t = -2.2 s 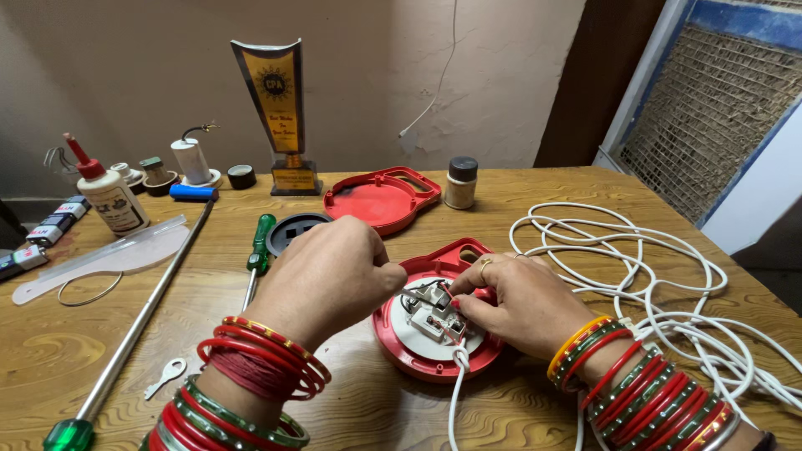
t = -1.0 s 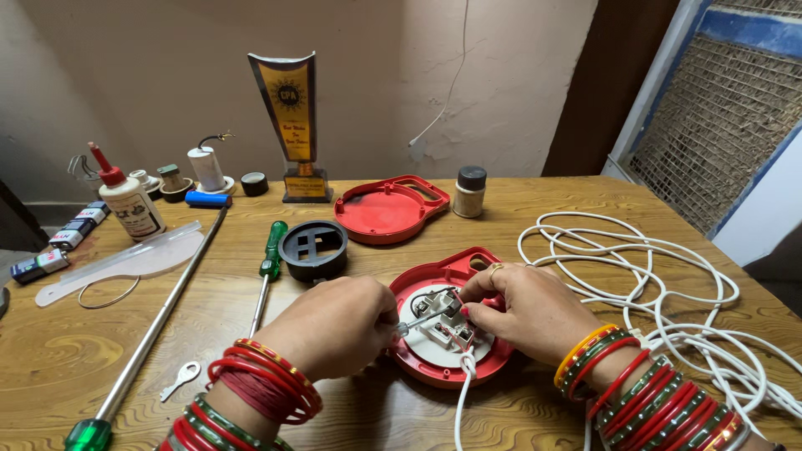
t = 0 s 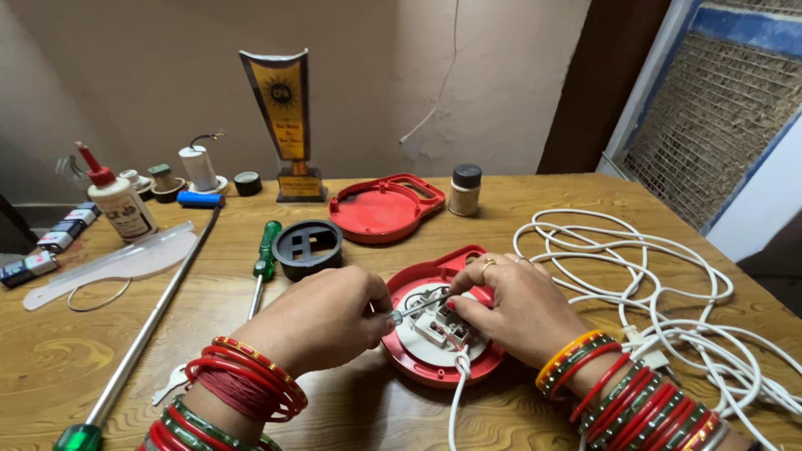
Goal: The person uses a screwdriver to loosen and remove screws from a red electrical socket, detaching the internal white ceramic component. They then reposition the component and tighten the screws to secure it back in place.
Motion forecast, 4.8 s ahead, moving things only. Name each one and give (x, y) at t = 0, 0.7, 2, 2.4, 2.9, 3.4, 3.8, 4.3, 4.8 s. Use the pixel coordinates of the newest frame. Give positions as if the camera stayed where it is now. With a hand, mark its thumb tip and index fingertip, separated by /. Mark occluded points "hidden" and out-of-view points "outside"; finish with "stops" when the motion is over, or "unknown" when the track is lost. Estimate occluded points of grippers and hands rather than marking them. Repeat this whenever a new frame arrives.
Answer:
small clear tester screwdriver: (401, 314) (395, 194) (357, 223) (360, 252) (343, 235) (349, 230) (367, 254) (374, 257) (386, 268)
small metal socket terminal: (445, 301) (428, 235) hidden hidden (371, 280) (371, 280) (371, 280) (371, 280) hidden
left hand: (394, 326)/(378, 326) (386, 213)/(389, 211) (358, 242)/(346, 220) (352, 269)/(347, 253) (351, 252)/(338, 239) (367, 238)/(343, 239) (376, 259)/(356, 265) (378, 266)/(360, 277) (391, 273)/(376, 266)
right hand: (455, 307)/(457, 290) (442, 232)/(438, 232) (446, 236)/(429, 245) (450, 239)/(436, 242) (461, 247)/(450, 244) (457, 274)/(456, 271) (452, 299)/(447, 271) (467, 287)/(465, 270) (472, 295)/(471, 273)

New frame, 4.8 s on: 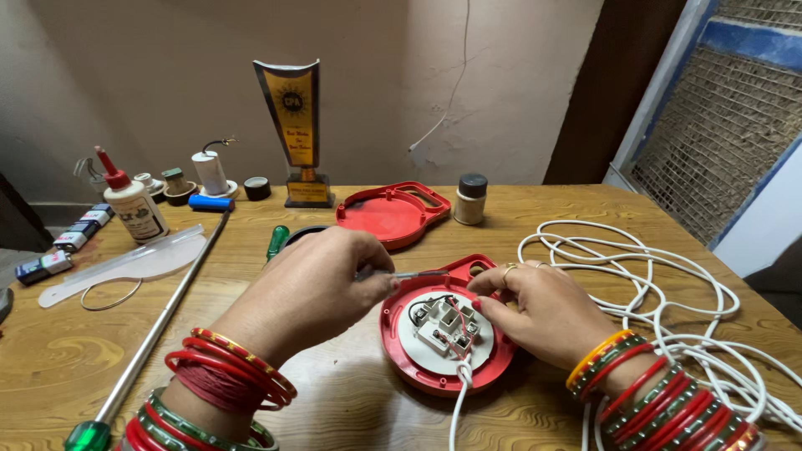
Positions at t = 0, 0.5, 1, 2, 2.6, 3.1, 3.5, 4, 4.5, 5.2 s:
small clear tester screwdriver: (392, 276) (391, 297) (400, 307) (439, 321) hidden hidden hidden hidden hidden hidden
left hand: (397, 281)/(382, 274) (397, 311)/(382, 293) (401, 317)/(388, 299) (431, 324)/(419, 317) (445, 318)/(417, 318) (444, 320)/(420, 320) (446, 325)/(418, 323) (439, 320)/(424, 319) (447, 320)/(431, 324) (437, 355)/(430, 341)
right hand: (477, 304)/(477, 282) (485, 324)/(475, 307) (480, 328)/(472, 306) (485, 326)/(474, 307) (486, 326)/(478, 307) (485, 325)/(476, 309) (486, 325)/(477, 309) (485, 325)/(476, 308) (487, 323)/(477, 308) (483, 329)/(475, 308)

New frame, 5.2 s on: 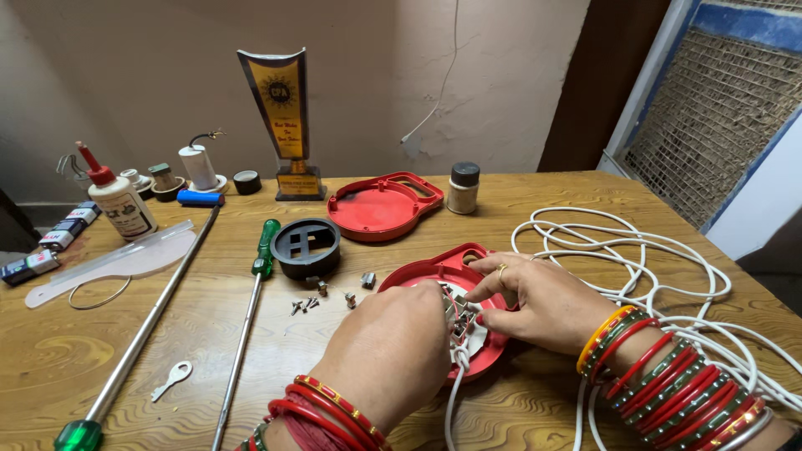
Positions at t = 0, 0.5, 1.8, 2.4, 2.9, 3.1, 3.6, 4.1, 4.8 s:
small clear tester screwdriver: hidden (438, 328) (427, 332) (430, 324) (421, 334) (420, 332) (418, 288) (471, 250) (521, 292)
red extension reel housing with white socket: (451, 313) (448, 316) (445, 315) (444, 313) (445, 315) (445, 314) (441, 316) (481, 330) (451, 315)
left hand: (430, 345)/(423, 331) (434, 330)/(413, 330) (432, 347)/(420, 325) (436, 327)/(414, 330) (429, 351)/(430, 327) (432, 351)/(432, 325) (426, 292)/(409, 292) (473, 276)/(463, 219) (420, 341)/(414, 291)
right hand: (477, 318)/(469, 297) (477, 316)/(469, 300) (477, 316)/(469, 298) (480, 315)/(472, 301) (475, 319)/(466, 298) (477, 317)/(471, 297) (481, 299)/(471, 282) (471, 256)/(451, 267) (518, 298)/(515, 291)

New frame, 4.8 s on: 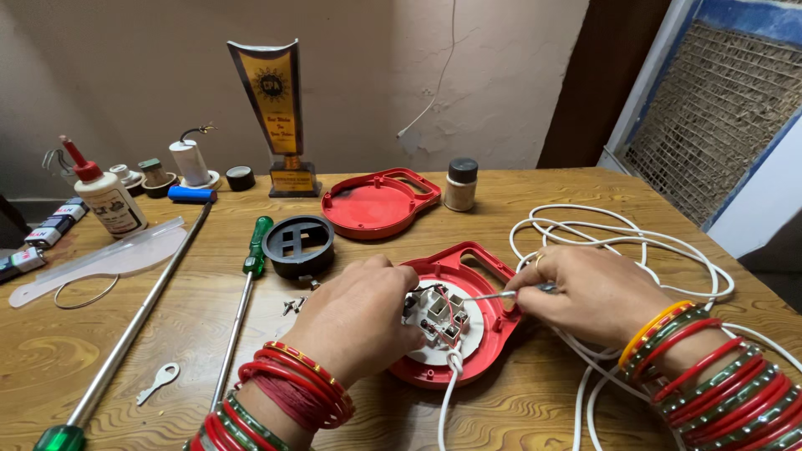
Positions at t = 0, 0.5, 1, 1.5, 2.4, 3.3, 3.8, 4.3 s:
small clear tester screwdriver: (520, 292) (522, 299) (516, 300) (514, 297) (484, 301) (513, 292) (496, 239) (474, 235)
left hand: (416, 343)/(410, 291) (406, 327)/(403, 302) (407, 332)/(406, 298) (411, 327)/(408, 300) (411, 330)/(411, 299) (413, 332)/(409, 308) (417, 295)/(416, 274) (462, 256)/(456, 243)
right hand: (517, 298)/(513, 291) (515, 309)/(515, 306) (506, 315)/(519, 310) (502, 310)/(512, 297) (492, 305)/(504, 299) (499, 305)/(489, 296) (506, 248)/(490, 247) (497, 226)/(475, 233)

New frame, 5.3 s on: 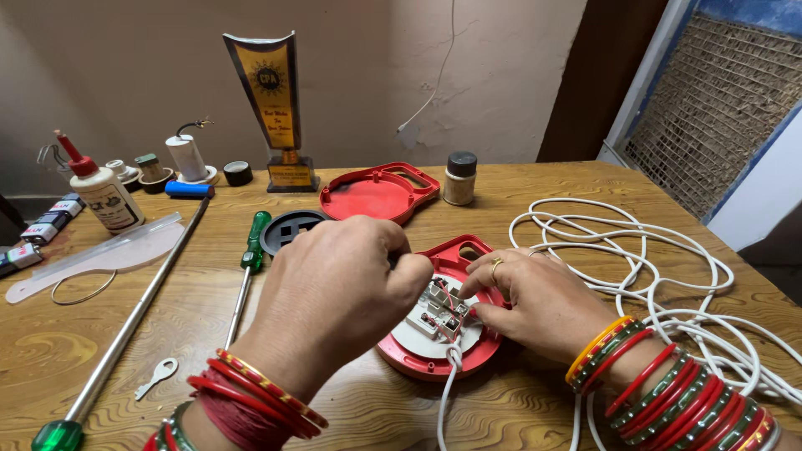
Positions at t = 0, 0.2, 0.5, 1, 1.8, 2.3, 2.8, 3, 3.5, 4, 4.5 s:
small clear tester screwdriver: (432, 283) hidden hidden hidden hidden hidden hidden (429, 331) (415, 319) (405, 310) (402, 308)
red extension reel housing with white socket: (445, 309) (446, 310) (448, 310) (458, 314) (467, 314) (468, 314) (450, 310) (442, 310) stops
left hand: (413, 257)/(394, 271) (423, 266)/(402, 278) (425, 267)/(402, 275) (465, 283)/(409, 297) (438, 336)/(430, 331) (429, 346)/(431, 334) (407, 340)/(412, 328) (384, 351)/(391, 329) (380, 322)/(386, 304) (383, 317)/(385, 293) (385, 322)/(387, 295)

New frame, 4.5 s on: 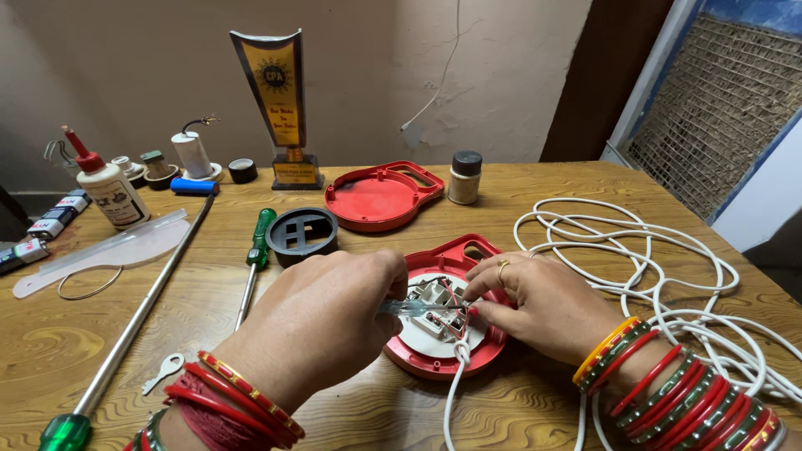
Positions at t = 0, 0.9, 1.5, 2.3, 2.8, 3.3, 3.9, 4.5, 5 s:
small clear tester screwdriver: (407, 307) (400, 307) (399, 310) (405, 255) (425, 271) (430, 275) stops
left hand: (391, 320)/(392, 294) (374, 312)/(385, 294) (363, 319)/(384, 292) (404, 271)/(384, 260) (412, 287)/(399, 277) stops

